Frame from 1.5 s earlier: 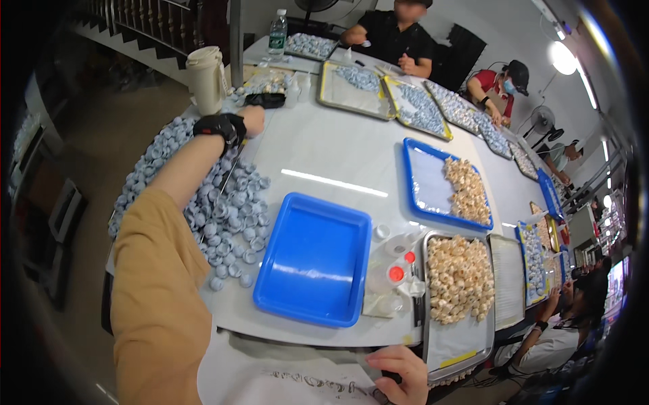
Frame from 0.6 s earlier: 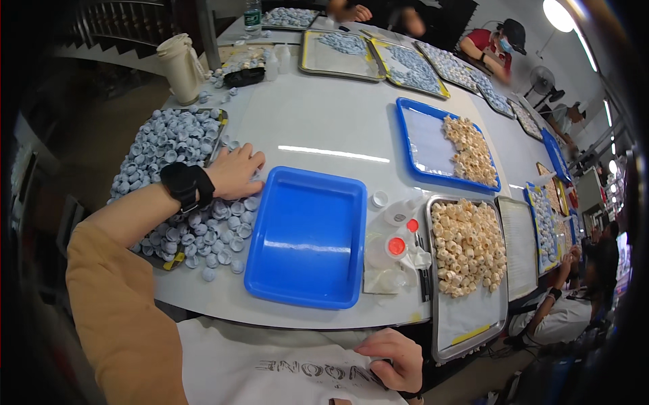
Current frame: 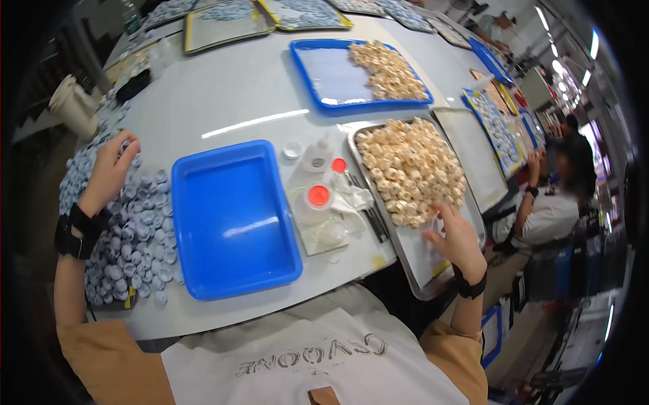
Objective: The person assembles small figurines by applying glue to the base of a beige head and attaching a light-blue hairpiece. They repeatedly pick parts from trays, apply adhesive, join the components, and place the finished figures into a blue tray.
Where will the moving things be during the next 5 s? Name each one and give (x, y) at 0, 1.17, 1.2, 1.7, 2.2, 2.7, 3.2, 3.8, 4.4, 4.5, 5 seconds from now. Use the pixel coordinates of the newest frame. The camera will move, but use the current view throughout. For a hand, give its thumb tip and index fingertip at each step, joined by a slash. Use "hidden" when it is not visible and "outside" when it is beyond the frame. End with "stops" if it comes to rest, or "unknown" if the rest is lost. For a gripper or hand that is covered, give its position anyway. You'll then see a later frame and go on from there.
beige figurine head: hidden hidden hidden (289, 346) (284, 336) (319, 281) (348, 231) stops
light-blue hairpiece: hidden (265, 323) (268, 326) (268, 340) (265, 338) (257, 327) (224, 302) (234, 303) (252, 306) (255, 311) (260, 314)
light-blue hairpiece: hidden hidden hidden hidden hidden hidden (219, 314) (219, 315) (231, 315) (232, 317) (236, 319)
left hand: (136, 145)/(134, 152) (292, 328)/(285, 316) (294, 331)/(286, 318) (281, 352)/(295, 338) (283, 346)/(292, 334) (274, 326)/(281, 326) (225, 307)/(237, 298) (239, 313)/(244, 305) (245, 312)/(266, 297) (246, 318)/(267, 297) (251, 322)/(271, 303)
right hand: (429, 233)/(437, 211) (302, 324)/(290, 303) (302, 325)/(289, 304) (293, 348)/(279, 327) (289, 343)/(281, 321) (316, 318)/(310, 297) (353, 240)/(351, 222) (355, 242)/(355, 226) stops

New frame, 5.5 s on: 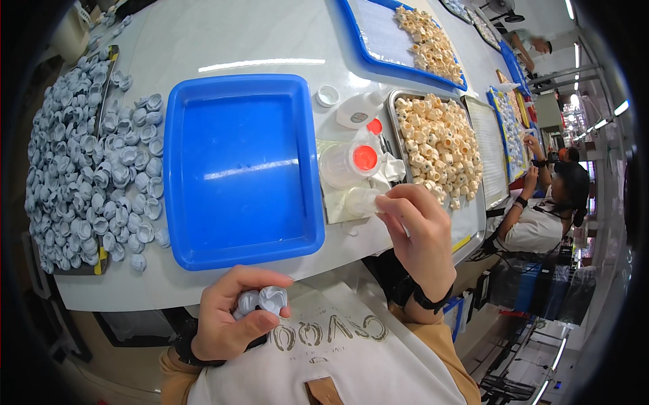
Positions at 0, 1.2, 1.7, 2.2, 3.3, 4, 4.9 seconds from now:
beige figurine head: (381, 206) hidden hidden hidden (324, 321) (323, 322) (309, 320)
light-blue hairpiece: (272, 299) (271, 296) (270, 298) (276, 300) (298, 323) (298, 315) (306, 335)
light-blue hairpiece: (247, 303) (247, 301) (246, 300) (246, 302) (254, 319) (253, 320) (255, 334)
left hand: (274, 320)/(281, 280) (266, 314)/(281, 281) (261, 313)/(282, 284) (279, 319)/(284, 277) (309, 361)/(285, 304) (307, 334)/(286, 301) (311, 349)/(280, 324)
right hand: (386, 213)/(385, 202) (378, 200)/(396, 208) (391, 191)/(394, 204) (388, 199)/(394, 211) (318, 336)/(330, 312) (320, 345)/(326, 303) (328, 366)/(288, 302)

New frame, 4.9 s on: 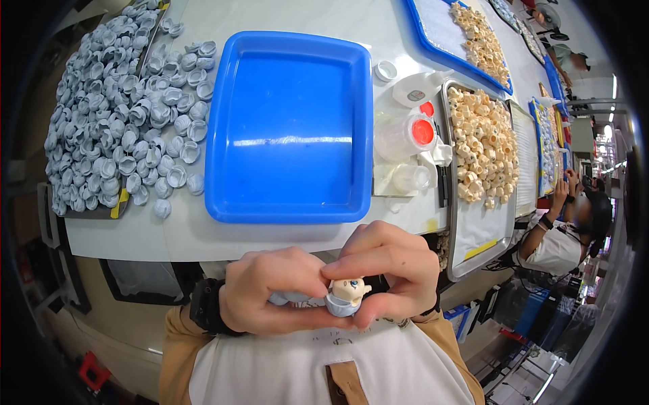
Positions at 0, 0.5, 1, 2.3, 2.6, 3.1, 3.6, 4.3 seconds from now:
beige figurine head: (349, 289) (340, 302) (310, 202) hidden hidden hidden (251, 180) (258, 172)
light-blue hairpiece: (342, 305) (336, 317) (304, 206) hidden hidden hidden (252, 188) (274, 168)
light-blue hairpiece: (284, 298) hidden hidden hidden hidden (235, 277) (208, 203) (259, 277)
white glue squeeze bottle: (417, 89) (417, 89) (417, 89) (417, 89) (417, 89) (417, 89) (475, 94) (428, 246)
left hand: (340, 322)/(317, 289) (338, 333)/(311, 287) outside (242, 180)/(240, 170) (253, 175)/(249, 165) (240, 285)/(236, 267) (236, 200)/(236, 167) (286, 279)/(298, 242)
right hand: (361, 342)/(330, 265) (344, 339)/(323, 290) (315, 221)/(321, 184) (332, 274)/(337, 271) (455, 255)/(452, 245) (432, 104)/(436, 71) (463, 97)/(464, 86) (424, 262)/(424, 235)

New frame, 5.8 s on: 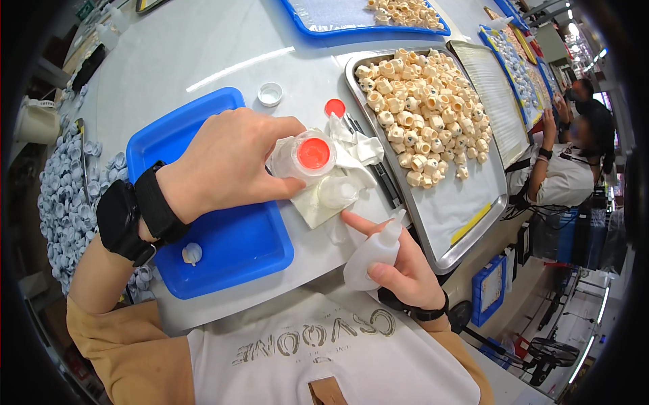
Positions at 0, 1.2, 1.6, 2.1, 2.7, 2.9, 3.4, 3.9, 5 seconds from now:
white glue squeeze bottle: (372, 257) (370, 274) (395, 250) (396, 251) (374, 256) (369, 249) (362, 182) (381, 197) (417, 206)
clear bottle with red cap: (304, 158) (291, 130) (309, 152) (350, 183) (298, 226) (297, 224) (283, 202) (294, 183) (316, 173)
small clear bottle: (339, 191) (331, 161) (350, 169) (380, 178) (330, 193) (323, 186) (302, 156) (300, 140) (313, 128)
pale yellowish square pad: (318, 198) (313, 172) (333, 187) (363, 209) (321, 203) (316, 196) (310, 178) (317, 166) (329, 154)
crumpled white tissue: (357, 150) (357, 150) (357, 150) (357, 150) (357, 150) (357, 150) (337, 152) (355, 180) (363, 180)
left hand: (290, 182)/(295, 140) (284, 155)/(285, 118) (303, 177)/(294, 136) (344, 204)/(314, 173) (301, 244)/(264, 219) (300, 246)/(283, 198) (297, 230)/(273, 182) (305, 211)/(275, 168) (315, 204)/(307, 150)
right hand: (368, 267)/(360, 212) (366, 290)/(365, 261) (390, 260)/(390, 218) (398, 253)/(390, 224) (373, 263)/(357, 221) (368, 254)/(352, 212) (362, 180)/(368, 144) (372, 197)/(385, 176) (397, 216)/(410, 185)

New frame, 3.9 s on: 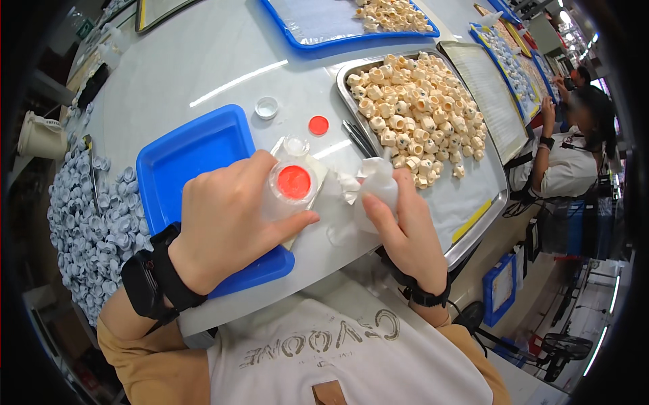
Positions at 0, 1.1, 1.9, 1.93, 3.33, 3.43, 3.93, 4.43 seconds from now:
light-blue hairpiece: hidden hidden (239, 361) (237, 359) (231, 327) stops
white glue squeeze bottle: (376, 199) (412, 206) (382, 208) (383, 209) (371, 211) stops
clear bottle with red cap: (290, 189) (311, 180) (296, 187) stops
small clear bottle: (294, 149) (306, 137) (263, 154) stops
pale yellowish square pad: (311, 172) (323, 161) (290, 167) stops
left hand: (303, 216)/(272, 177) (312, 209)/(302, 158) (251, 372)/(262, 348) (249, 374)/(259, 349) (231, 339)/(236, 309) stops
right hand: (367, 199)/(379, 179) (392, 216)/(404, 185) (385, 217)/(398, 174) (384, 217)/(397, 175) (384, 214)/(403, 185) (385, 216)/(403, 186) (385, 217)/(400, 180) (373, 232)/(375, 191)

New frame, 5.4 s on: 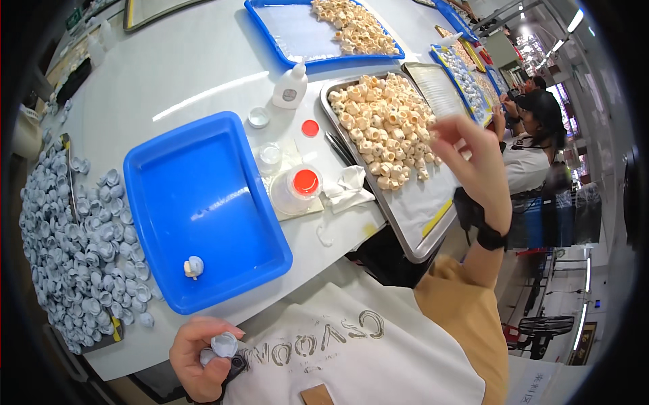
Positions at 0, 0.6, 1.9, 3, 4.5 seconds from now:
light-blue hairpiece: (224, 344) (288, 340) (269, 334) (259, 303) (272, 309)
light-blue hairpiece: (208, 356) (255, 351) (234, 342) (222, 321) (238, 333)
beige figurine head: hidden hidden (321, 182) (296, 298) (284, 315)
left hand: (220, 359)/(214, 322) (282, 355)/(294, 323) (267, 347)/(275, 317) (240, 309)/(254, 283) (277, 322)/(284, 298)
right hand: (434, 142)/(435, 128) (382, 302)/(376, 285) (329, 189)/(321, 165) (297, 301)/(290, 280) (288, 326)/(275, 303)

